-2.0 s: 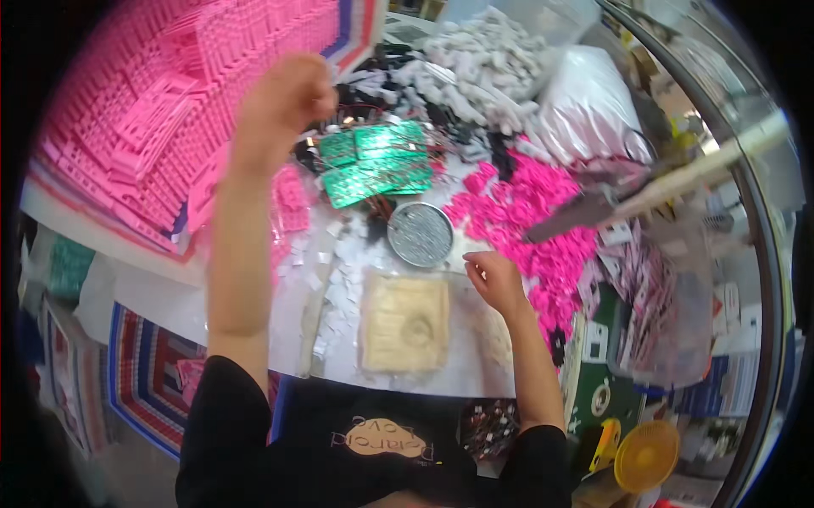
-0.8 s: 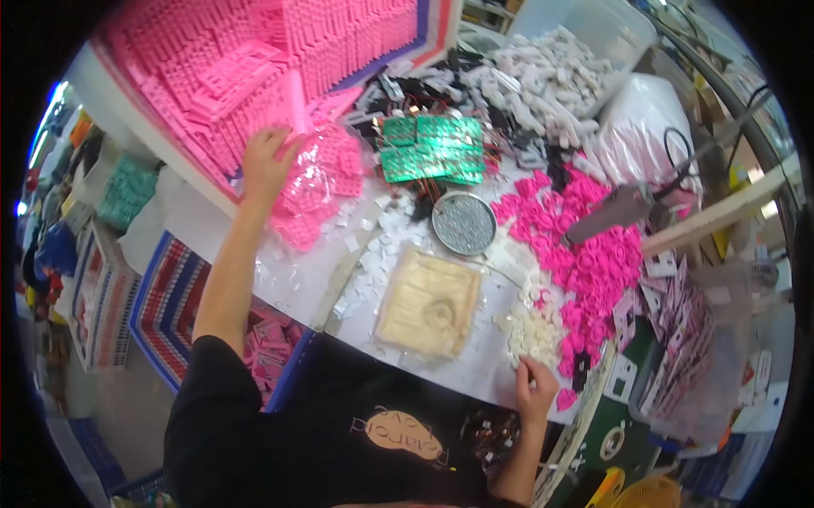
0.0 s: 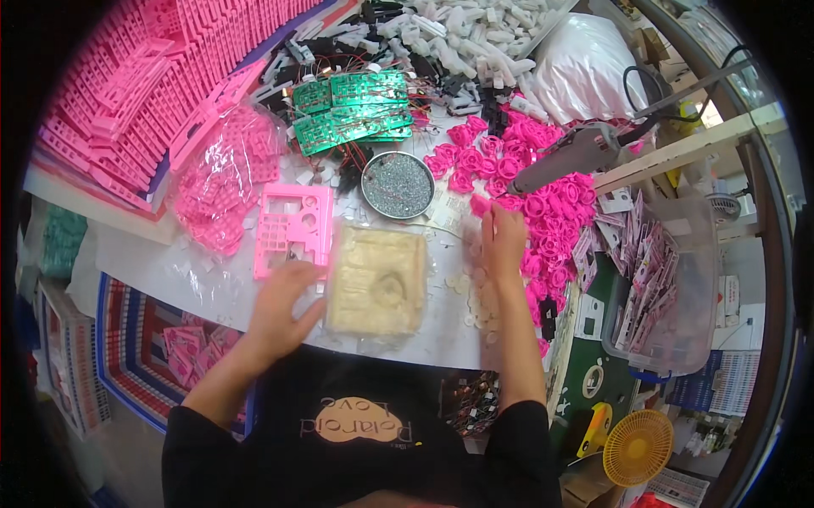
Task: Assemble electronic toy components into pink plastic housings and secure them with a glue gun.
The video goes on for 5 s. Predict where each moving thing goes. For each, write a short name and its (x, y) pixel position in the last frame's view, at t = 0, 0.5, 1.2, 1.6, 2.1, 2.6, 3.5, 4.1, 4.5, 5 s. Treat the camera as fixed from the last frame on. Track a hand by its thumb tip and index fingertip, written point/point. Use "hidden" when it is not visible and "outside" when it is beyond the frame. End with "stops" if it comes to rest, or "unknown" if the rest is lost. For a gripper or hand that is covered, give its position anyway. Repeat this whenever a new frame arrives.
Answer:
pink plastic housing panel: (294, 232) (294, 232) (294, 232) (296, 220) (366, 270) (391, 279) (393, 286) (407, 280) (398, 293) (374, 280)
magenta ring-shaped knob: (482, 204) (393, 309) (396, 289) (388, 290) hidden hidden hidden hidden hidden hidden
printed cartoon faceplate card: hidden hidden hidden hidden hidden (584, 245) (388, 285) (375, 298) (381, 306) (366, 292)
left hand: (318, 299)/(321, 268) (391, 315)/(385, 309) (329, 280)/(322, 240) (268, 238)/(251, 204) (327, 291)/(307, 233) (354, 285)/(359, 247) (346, 277)/(353, 264) (368, 314)/(333, 253) (370, 309)/(338, 246) (314, 243)/(332, 242)
right hand: (487, 214)/(490, 205) (405, 306)/(413, 300) (400, 280)/(409, 273) (398, 275)/(403, 268) (390, 312)/(415, 252) (576, 270)/(590, 248) (412, 304)/(416, 268) (391, 323)/(416, 281) (405, 326)/(413, 272) (400, 350)/(396, 301)

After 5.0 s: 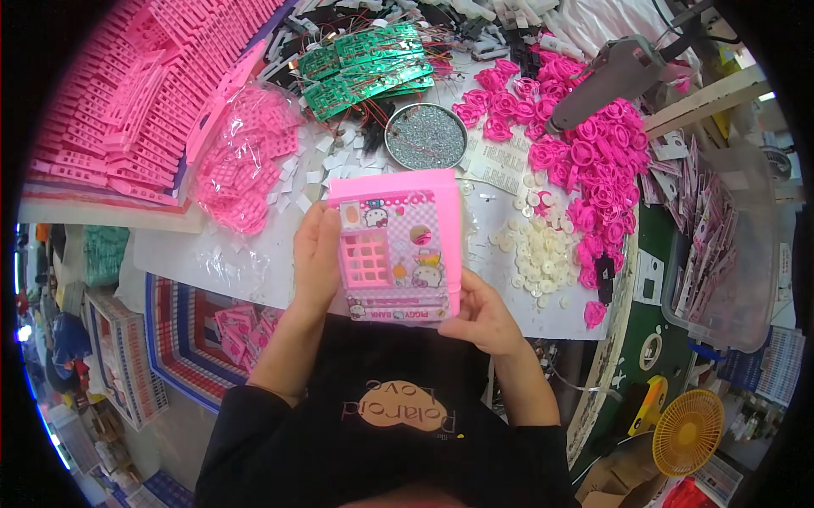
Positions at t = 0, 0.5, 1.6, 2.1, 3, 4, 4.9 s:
pink plastic housing panel: (397, 244) (401, 235) (422, 198) (405, 238) (403, 233) stops
printed cartoon faceplate card: (393, 258) (397, 252) hidden (406, 223) (405, 220) stops
small white plastic disc: hidden hidden hidden hidden (506, 237) (430, 238) (424, 249)
left hand: (331, 210)/(353, 207) (341, 221)/(350, 238) (350, 208)/(356, 184) (356, 295)/(379, 271) (412, 290)/(419, 264) (409, 290)/(413, 263) (436, 152)/(432, 148)
right hand: (434, 319)/(429, 265) (442, 274)/(428, 265) (465, 223)/(468, 189) (446, 299)/(441, 252) (509, 242)/(507, 234) (438, 248)/(442, 238) (576, 81)/(580, 61)

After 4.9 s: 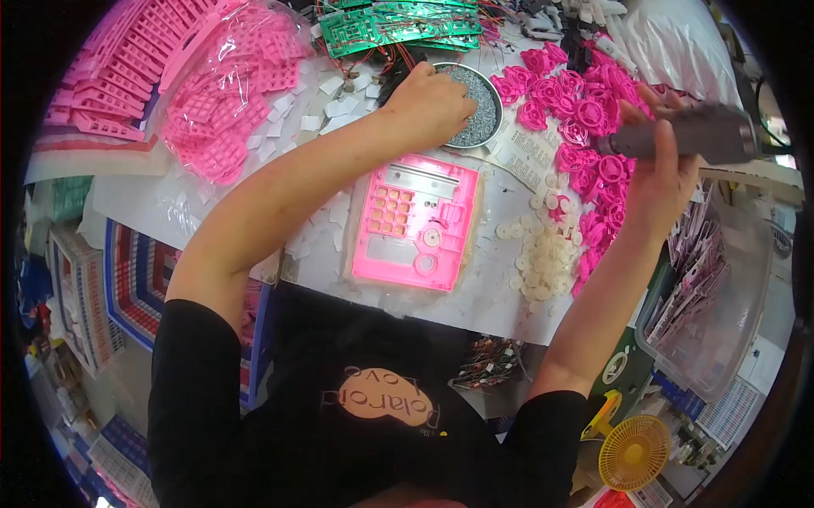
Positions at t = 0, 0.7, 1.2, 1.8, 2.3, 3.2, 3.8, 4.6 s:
gray electric screwdriver: (684, 135) (601, 337) (589, 329) (541, 267) (639, 259) (672, 182) stops
pink button keypad: hidden hidden hidden hidden hidden (344, 268) (392, 216) (388, 212)
left hand: (461, 123)/(457, 116) (430, 281)/(437, 273) (436, 276)/(437, 254) (416, 258)/(422, 248) (372, 195)/(372, 178) (322, 261)/(322, 258) (327, 252)/(339, 231) (343, 36)/(328, 35)
right hand: (660, 118)/(666, 96) (564, 366)/(574, 297) (543, 346)/(552, 292) (464, 252)/(479, 231) (602, 259)/(606, 203) (392, 300)/(430, 264) (398, 208)/(398, 193) (371, 292)/(381, 216)

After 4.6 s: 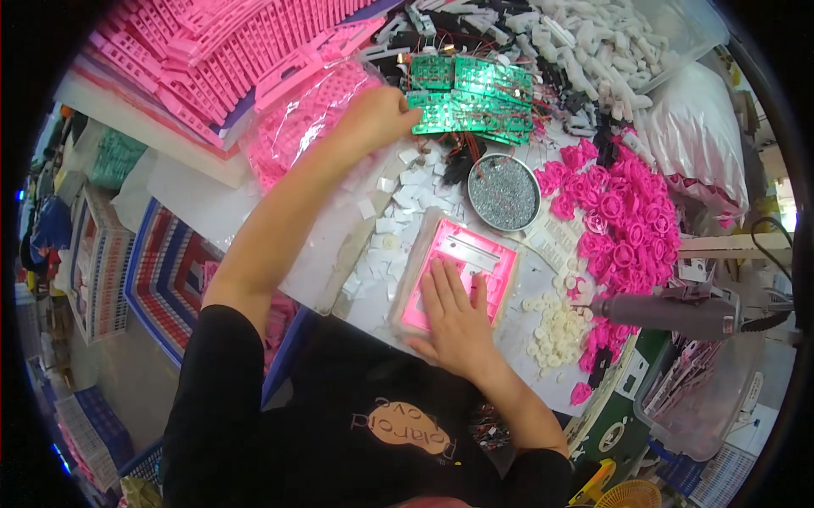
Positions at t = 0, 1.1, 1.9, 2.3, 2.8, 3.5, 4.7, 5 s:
green and brown circuit board with wires: (439, 112) (469, 103) (461, 321) (454, 331) (424, 287) (410, 323) (443, 277) (444, 271)
left hand: (424, 114)/(409, 108) (484, 120)/(476, 95) (413, 301)/(439, 288) (428, 306)/(451, 309) (400, 281)/(421, 256) (394, 319)/(407, 319) (401, 366)/(414, 304) (405, 336)/(417, 294)
right hand: (409, 340)/(431, 276) (494, 293)/(496, 256) (487, 296)/(483, 289) (491, 312)/(489, 300) (497, 303)/(492, 296) (499, 384)/(482, 371) (454, 272)/(449, 258) (457, 269)/(460, 244)

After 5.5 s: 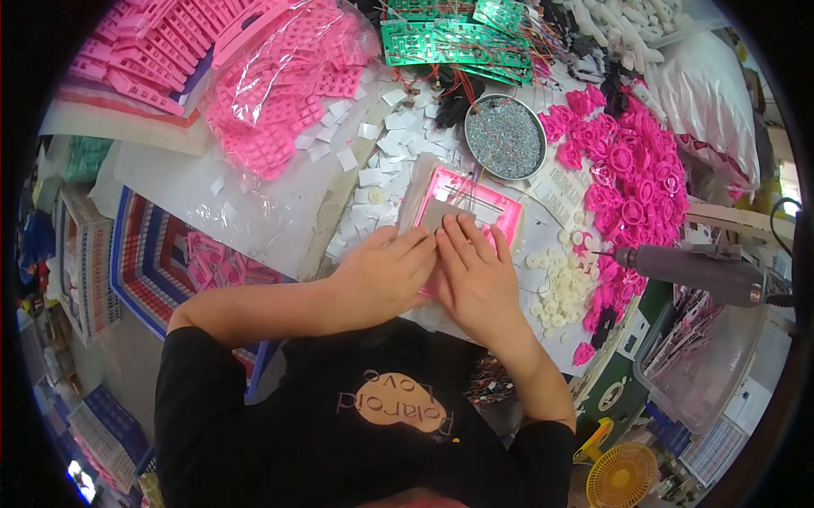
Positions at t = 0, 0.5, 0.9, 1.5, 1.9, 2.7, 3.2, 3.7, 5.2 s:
gray electric screwdriver: (697, 271) (697, 271) (697, 271) (672, 273) (632, 330) (643, 290) (602, 266) (567, 260) (566, 295)
left hand: (418, 300)/(432, 255) (515, 153)/(512, 151) (531, 131)/(525, 125) (471, 268)/(474, 263) (470, 273)/(473, 270) (541, 130)/(532, 129) (427, 269)/(427, 260) (429, 275)/(421, 265) (520, 123)/(516, 121)
right hand: (439, 277)/(442, 234) (432, 274)/(441, 233) (461, 271)/(468, 232) (638, 271)/(657, 198) (595, 337)/(606, 289) (610, 278)/(620, 246) (523, 239)/(551, 217) (488, 227)/(509, 218) (483, 283)/(503, 255)

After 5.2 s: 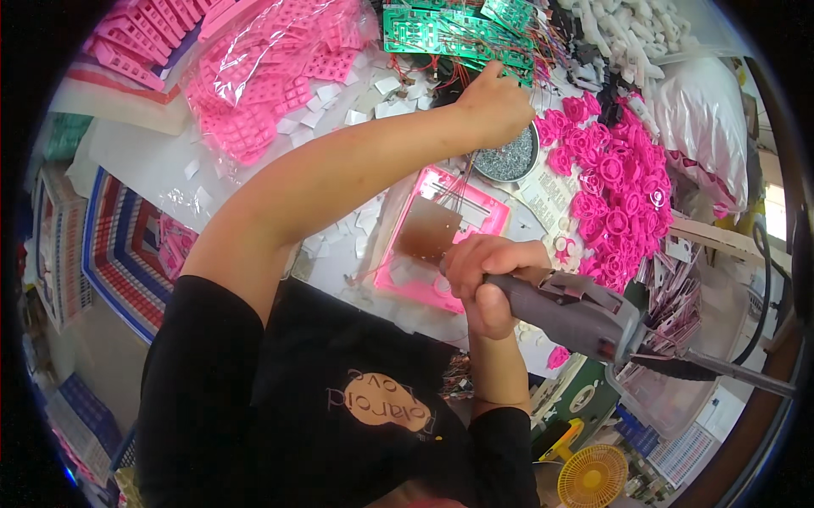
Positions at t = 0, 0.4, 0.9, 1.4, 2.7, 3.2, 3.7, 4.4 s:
gray electric screwdriver: (556, 309) (540, 306) (578, 327) (570, 274) (707, 249) stops
left hand: (511, 122)/(507, 120) (517, 120)/(506, 120) (408, 259)/(412, 253) (406, 242)/(402, 213) (410, 277)/(405, 273) (395, 277)/(398, 272) (402, 241)/(399, 234) (392, 250)/(397, 246)
right hand: (471, 292)/(494, 265) (444, 284)/(468, 265) (498, 332)/(507, 279) (484, 254)/(496, 216) (436, 293)/(444, 267) (439, 279)/(436, 266) (428, 252)/(432, 241) (424, 257)/(432, 253)

